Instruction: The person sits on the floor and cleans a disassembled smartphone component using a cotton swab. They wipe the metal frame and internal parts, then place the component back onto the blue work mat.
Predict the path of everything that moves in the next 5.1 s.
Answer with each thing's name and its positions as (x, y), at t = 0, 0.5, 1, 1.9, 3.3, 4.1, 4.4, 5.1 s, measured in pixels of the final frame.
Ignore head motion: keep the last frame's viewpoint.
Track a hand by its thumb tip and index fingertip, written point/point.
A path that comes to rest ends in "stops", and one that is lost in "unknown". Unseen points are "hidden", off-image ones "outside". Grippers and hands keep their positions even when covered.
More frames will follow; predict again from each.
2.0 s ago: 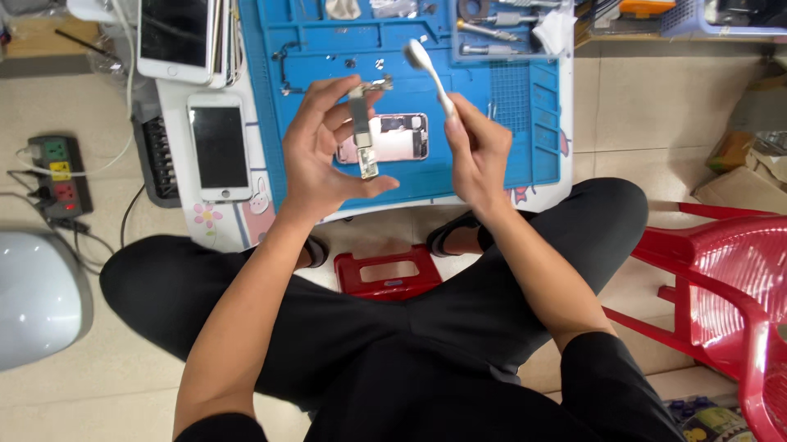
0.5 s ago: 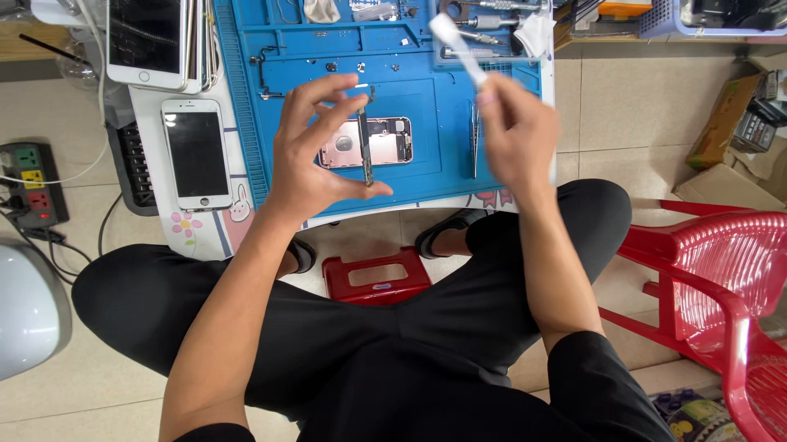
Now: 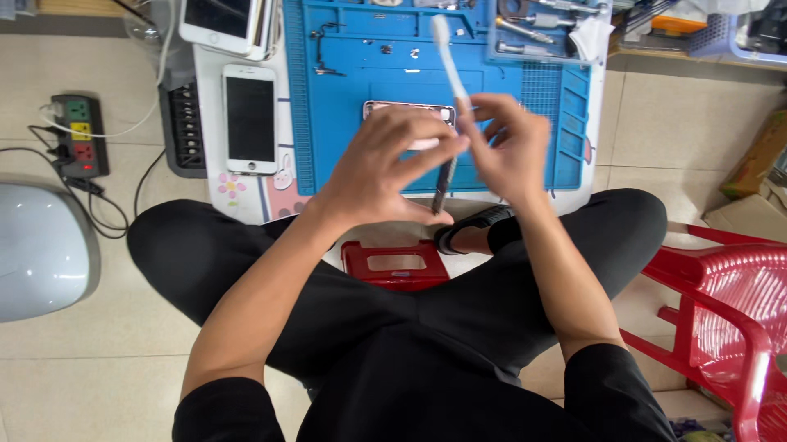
white toothbrush: (455, 81) (308, 55) (311, 90) stops
phone logic board: (444, 176) (420, 173) (416, 119) (417, 109) (404, 119) stops
left hand: (454, 226)/(465, 143) (444, 214)/(432, 134) (446, 165)/(413, 66) (398, 101)/(396, 95) (384, 111)/(387, 115) (384, 111)/(389, 113) (388, 123)/(388, 112) (387, 124)/(383, 114)
right hand: (458, 114)/(463, 106) (307, 54)/(309, 33) (448, 89)/(426, 96) (432, 99)/(435, 103) (418, 127)/(418, 115) (415, 121)/(417, 116) stops

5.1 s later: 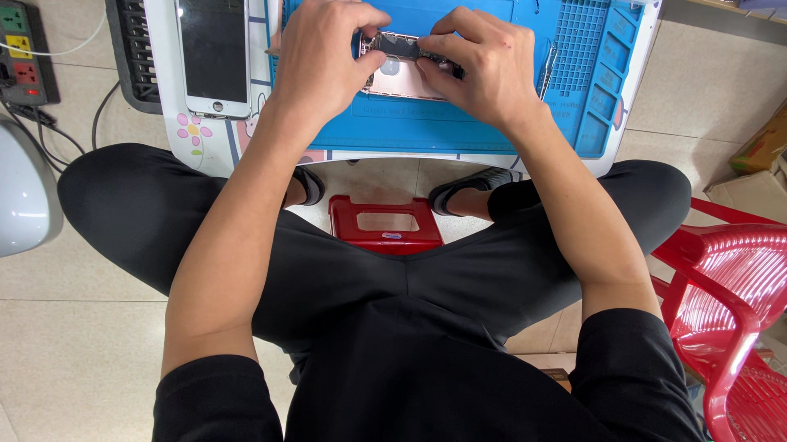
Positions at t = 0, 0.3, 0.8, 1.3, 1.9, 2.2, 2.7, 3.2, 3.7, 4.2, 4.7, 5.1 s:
phone logic board: (401, 47) (400, 46) (423, 27) (560, 17) (493, 35) (491, 38) (495, 34) (497, 28) (502, 31) (502, 45) stops
pink phone housing: (407, 72) (407, 72) (407, 72) (418, 69) (416, 70) (415, 70) (415, 71) (416, 64) (424, 71) (426, 62) stops
metal tweezers: (546, 74) (546, 74) (546, 74) (546, 74) (546, 74) (546, 74) (546, 74) (546, 74) (546, 74) (546, 74) (564, 87) (668, 98)
left hand: (385, 53)/(379, 38) (387, 55)/(380, 42) (400, 20)/outside (406, 112)/(416, 45) (396, 107)/(411, 46) (397, 105)/(409, 44) (398, 105)/(413, 41) (402, 94)/(418, 46) (398, 82)/(438, 34) (397, 62)/(435, 24) (410, 61)/(426, 45) (413, 51)/(419, 51)
right hand: (418, 51)/(422, 44) (420, 50)/(421, 43) (428, 47)/(440, 22) (549, 40)/(574, 15) (492, 49)/(503, 44) (479, 52)/(488, 13) (484, 43)/(495, 4) (492, 27)/(497, 1) (495, 18)/(505, 5) (571, 51)/(572, 69) (551, 88)/(553, 98) (653, 69)/(690, 58)

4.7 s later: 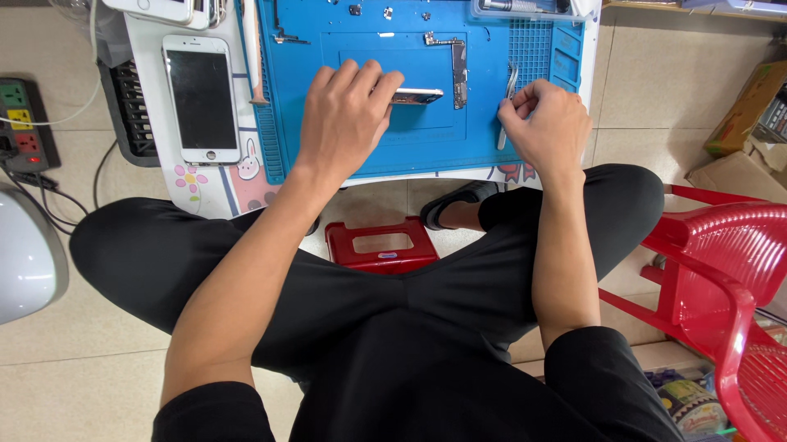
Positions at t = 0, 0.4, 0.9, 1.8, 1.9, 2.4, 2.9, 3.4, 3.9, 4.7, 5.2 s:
metal tweezers: (507, 107) (571, 105) (733, 100) outside outside outside outside outside outside outside outside
small metal bracket: (387, 12) (387, 12) (387, 12) (387, 12) (387, 12) (388, 10) (395, 10) (402, 9) outside outside outside
left hand: (378, 96)/(390, 81) (380, 87)/(385, 87) (384, 97)/(378, 98) (375, 95)/(381, 100) (378, 97)/(382, 98) (377, 95)/(382, 102) (376, 90)/(382, 100) (378, 94)/(381, 97) (375, 91)/(380, 100) (383, 90)/(389, 92) (369, 87)/(383, 99)
right hand: (511, 103)/(514, 112) (587, 81)/(614, 69) (722, 93)/(707, 84) outside (408, 5)/outside (407, 10)/(410, 6) outside/(419, 10) outside/(423, 0) outside/(423, 8) outside outside

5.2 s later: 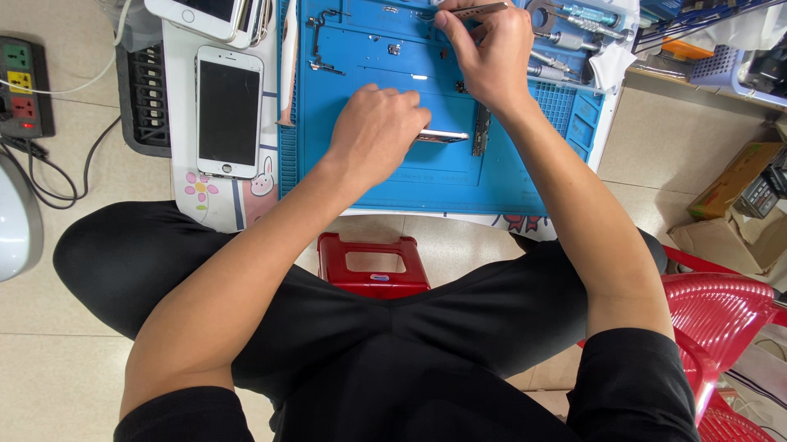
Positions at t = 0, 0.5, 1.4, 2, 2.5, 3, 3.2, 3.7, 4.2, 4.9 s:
pink phone housing: (424, 136) (425, 138) (424, 137) (429, 142) (435, 144) (437, 149) (436, 149) (433, 140) stops
metal tweezers: (467, 12) (467, 9) (471, 15) (533, 88) (514, 115) (535, 150) (522, 160) (522, 152) (496, 152) (492, 153)
left hand: (393, 122)/(405, 137) (389, 124)/(402, 139) (416, 140)/(418, 126) (446, 113)/(446, 113) (449, 122)/(448, 122) (441, 132)/(446, 141) (439, 132)/(447, 139) (445, 118)/(451, 119) (454, 112)/(448, 114) (451, 117)/(448, 117)
right hand: (440, 11)/(441, 16) (439, 12)/(439, 13) (441, 16)/(441, 26) (499, 86)/(494, 85) (483, 115)/(477, 118) (511, 144)/(503, 140) (485, 153)/(492, 144) (496, 141)/(497, 135) (472, 138)/(474, 136) (466, 141)/(467, 141)

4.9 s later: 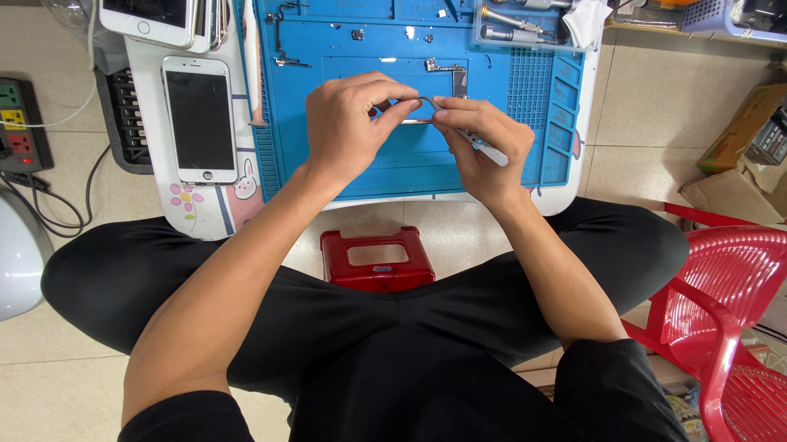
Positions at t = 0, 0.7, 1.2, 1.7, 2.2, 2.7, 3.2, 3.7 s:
metal tweezers: (464, 128) (493, 108) (451, 149) (441, 141) (439, 140) (439, 140) (437, 140) (431, 149)
left hand: (420, 97)/(416, 97) (438, 122)/(416, 89) (391, 115)/(397, 106) (381, 112)/(388, 116) (378, 111)/(386, 118) (379, 111)/(388, 117) (380, 111)/(388, 117) (386, 113)/(392, 113)
right hand: (437, 119)/(437, 119) (463, 101)/(463, 98) (429, 141)/(426, 140) (419, 131)/(417, 133) (418, 131)/(415, 133) (417, 131)/(415, 132) stops

